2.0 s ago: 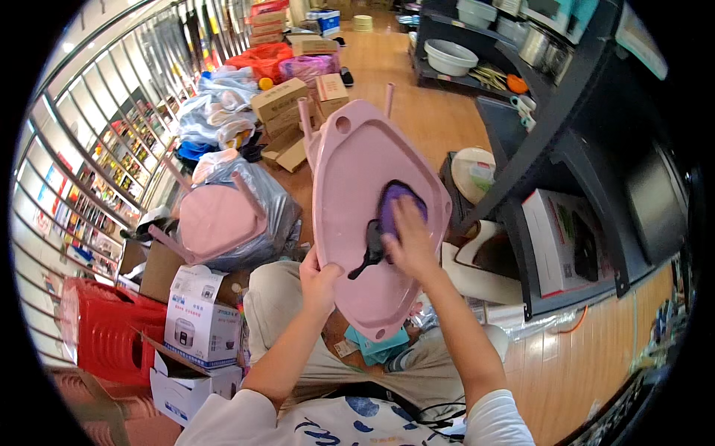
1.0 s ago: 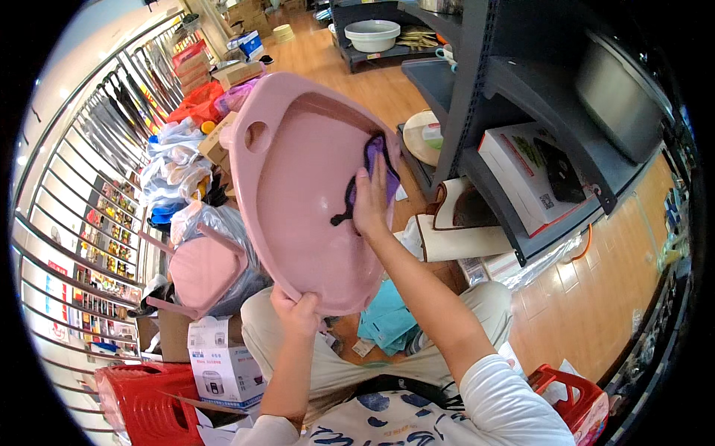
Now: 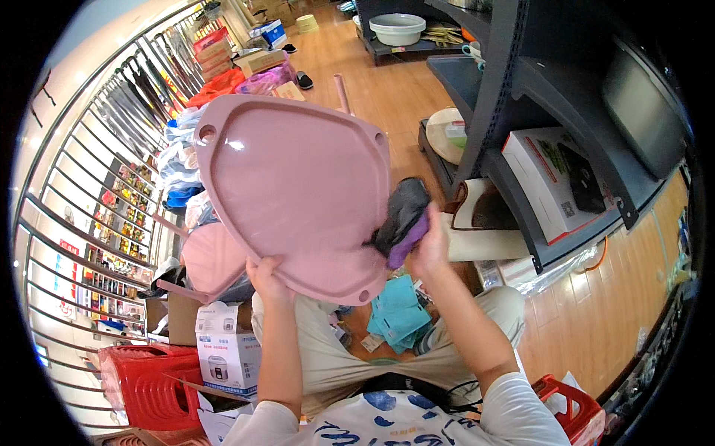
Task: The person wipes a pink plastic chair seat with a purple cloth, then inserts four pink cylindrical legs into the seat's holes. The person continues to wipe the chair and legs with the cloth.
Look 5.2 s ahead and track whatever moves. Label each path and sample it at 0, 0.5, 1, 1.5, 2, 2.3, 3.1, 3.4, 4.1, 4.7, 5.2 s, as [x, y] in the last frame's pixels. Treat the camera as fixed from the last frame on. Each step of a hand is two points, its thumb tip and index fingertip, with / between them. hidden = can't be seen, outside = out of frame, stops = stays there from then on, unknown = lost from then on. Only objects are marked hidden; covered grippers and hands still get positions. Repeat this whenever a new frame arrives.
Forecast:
pink triangular plastic seat: [296, 198] [324, 211] [356, 230] [344, 232] [333, 210] [335, 215] [338, 228] [380, 233] [392, 258] [379, 232] [394, 217]
purple and gray cloth: [404, 223] [416, 196] [426, 196] [410, 206] [401, 244] [410, 235] [414, 198] [408, 170] [386, 204] [397, 158] [410, 159]
left hand: [276, 259]/[267, 235] [290, 288]/[283, 251] [305, 291]/[305, 258] [299, 280]/[295, 255] [302, 280]/[291, 249] [305, 279]/[294, 250] [310, 234]/[310, 200] [352, 230]/[358, 211] [375, 267]/[371, 244] [362, 243]/[353, 219] [393, 257]/[380, 232]
right hand: [433, 203]/[410, 200] [409, 176]/[421, 159] [421, 161]/[419, 170] [404, 176]/[414, 170] [404, 221]/[408, 225] [417, 206]/[412, 217] [401, 206]/[407, 195] [395, 185]/[400, 169] [400, 197]/[383, 182] [405, 157]/[406, 134] [437, 131]/[416, 136]

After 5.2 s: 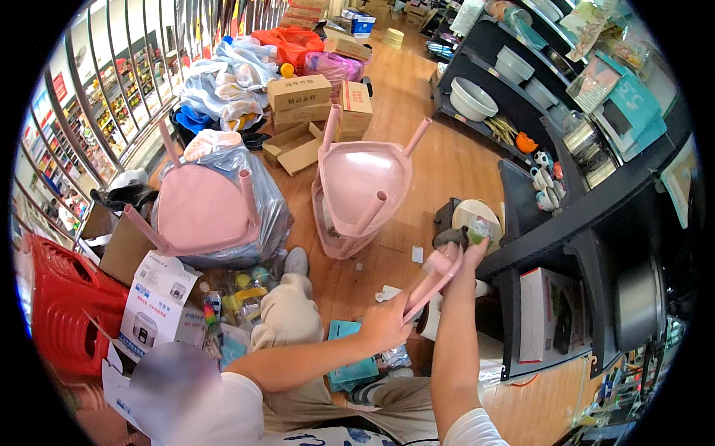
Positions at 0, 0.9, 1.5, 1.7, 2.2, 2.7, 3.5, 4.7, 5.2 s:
pink triangular plastic seat: [427, 290] [412, 303] [422, 298] [427, 287] [432, 299] [423, 292] [421, 300] [404, 272] [408, 257]
purple and gray cloth: [451, 240] [418, 267] [437, 244] [393, 263] [439, 247] [468, 264] [440, 262] [360, 298] [413, 296]
left hand: [407, 322]/[406, 295] [387, 294]/[386, 272] [380, 292]/[387, 263] [374, 292]/[381, 264] [379, 294]/[388, 264] [380, 303]/[391, 271] [389, 302]/[397, 274] [365, 246]/[366, 248] [350, 237]/[362, 239]
right hand: [489, 233]/[467, 223] [410, 284]/[410, 281] [420, 248]/[430, 238] [384, 284]/[390, 265] [433, 246]/[441, 239] [459, 261]/[475, 251] [432, 255]/[436, 257] [354, 310]/[356, 294] [426, 299]/[431, 283]

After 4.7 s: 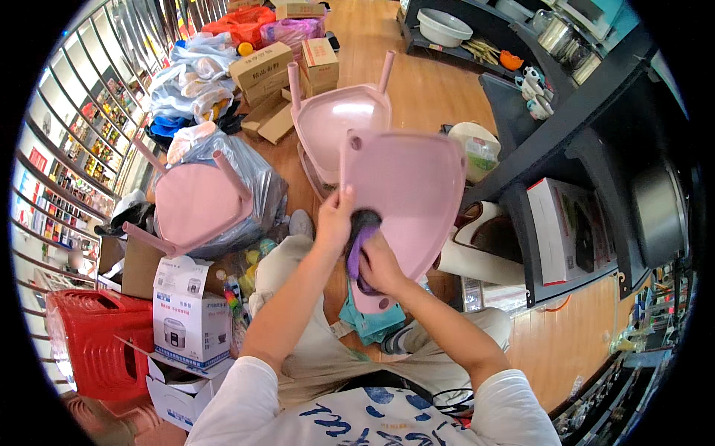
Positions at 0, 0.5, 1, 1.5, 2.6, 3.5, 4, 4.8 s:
pink triangular plastic seat: [400, 206] [397, 189] [410, 209] [389, 197] [408, 222] [407, 238] [401, 213] [394, 200]
purple and gray cloth: [362, 243] [418, 230] [385, 243] [443, 237] [379, 241] [405, 229] [420, 212] [461, 203]
left hand: [351, 188]/[355, 191] [330, 181]/[346, 182] [352, 198]/[359, 200] [336, 193]/[341, 189] [344, 238]/[352, 224] [344, 276]/[348, 243] [347, 265]/[342, 232] [325, 279]/[316, 233]
right hand: [359, 257]/[357, 240] [431, 231]/[434, 213] [384, 268]/[376, 254] [453, 231]/[451, 224] [376, 262]/[376, 235] [411, 233]/[427, 201] [418, 224]/[432, 213] [446, 210]/[473, 195]

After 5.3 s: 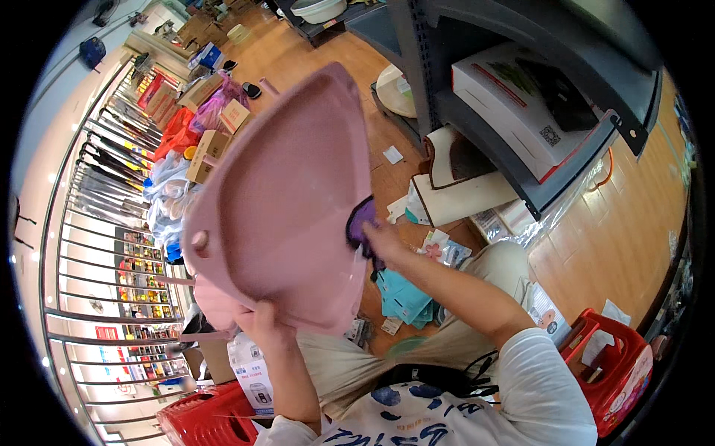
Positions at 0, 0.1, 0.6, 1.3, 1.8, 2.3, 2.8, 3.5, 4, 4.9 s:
pink triangular plastic seat: [290, 212] [276, 194] [324, 189] [263, 180] [318, 216] [338, 232] [309, 228] [294, 239] stops
purple and gray cloth: [362, 229] [355, 259] [388, 196] [356, 247] [331, 290] [347, 217] [370, 224] [382, 200] [426, 189] [381, 227]
left hand: [269, 298]/[250, 270] [257, 286]/[239, 263] [295, 293]/[266, 256] [303, 279]/[282, 256] [305, 278]/[307, 264] [303, 273]/[318, 262] [261, 268]/[280, 253] [247, 287]/[266, 267] [245, 286]/[263, 267] [267, 285]/[270, 275]
right hand: [360, 222]/[361, 225] [350, 252]/[350, 252] [385, 183]/[383, 184] [355, 239]/[357, 236] [337, 299]/[340, 293] [347, 223]/[351, 208] [382, 236]/[380, 227] [396, 183]/[378, 175] [404, 194]/[412, 187] [391, 189]/[401, 182]

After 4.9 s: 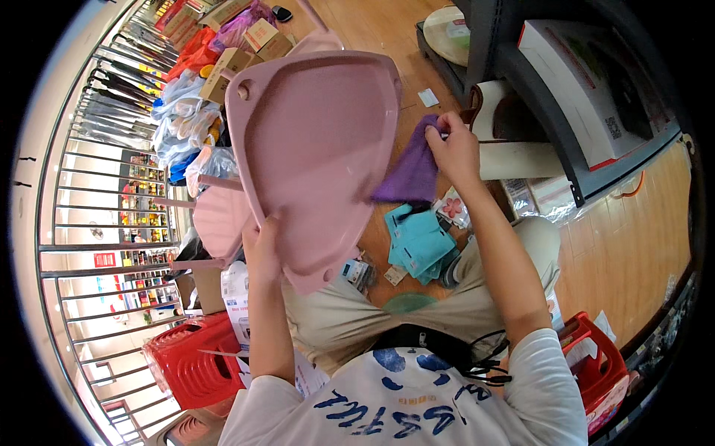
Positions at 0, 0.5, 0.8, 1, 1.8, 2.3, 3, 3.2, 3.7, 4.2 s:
pink triangular plastic seat: [313, 162] [335, 156] [360, 159] [373, 157] [322, 175] [306, 167] [291, 146] [268, 142] [309, 156] [367, 146]
purple and gray cloth: [411, 169] [371, 135] [361, 164] [336, 170] [394, 131] [361, 187] [388, 188] [369, 201] [400, 127] [382, 187]
left hand: [275, 216]/[279, 205] [250, 215]/[275, 193] [274, 210]/[303, 188] [294, 208]/[320, 192] [247, 182]/[261, 175] [237, 210]/[230, 198] [198, 192]/[214, 173] [269, 222]/[267, 200] [304, 256]/[294, 226] [379, 241]/[363, 219]
right hand: [431, 131]/[442, 125] [384, 141]/[390, 142] [374, 157]/[376, 159] [326, 212]/[322, 186] [402, 157]/[399, 148] [364, 226]/[353, 218] [382, 225]/[380, 220] [361, 245]/[359, 236] [396, 160]/[393, 154] [376, 197]/[373, 159]

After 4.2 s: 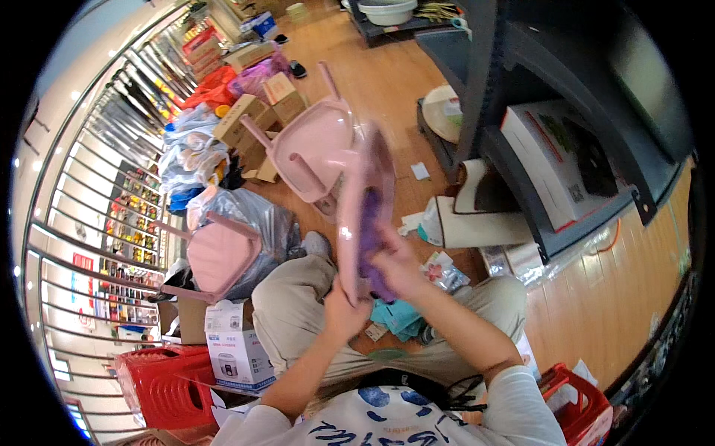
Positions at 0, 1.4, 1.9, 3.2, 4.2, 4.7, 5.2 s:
pink triangular plastic seat: [363, 212] [358, 198] [150, 235] [216, 260] stops
purple and gray cloth: [374, 248] [567, 146] stops
pink plastic seat assembly with legs: [313, 151] [313, 151] [313, 151] [313, 151] [336, 173] [356, 206] [349, 192]
left hand: [367, 294]/[353, 275] [345, 280]/[328, 262] [165, 270]/[157, 270] [207, 273]/[194, 272] [365, 196]/[359, 197] [417, 244]/[408, 245] [385, 219]/[374, 218]
right hand: [369, 256]/[368, 224] [483, 213]/[491, 184] [413, 262]/[411, 247] [408, 269]/[410, 262] [407, 270]/[406, 260] [406, 268]/[412, 257] [411, 252]/[411, 239]

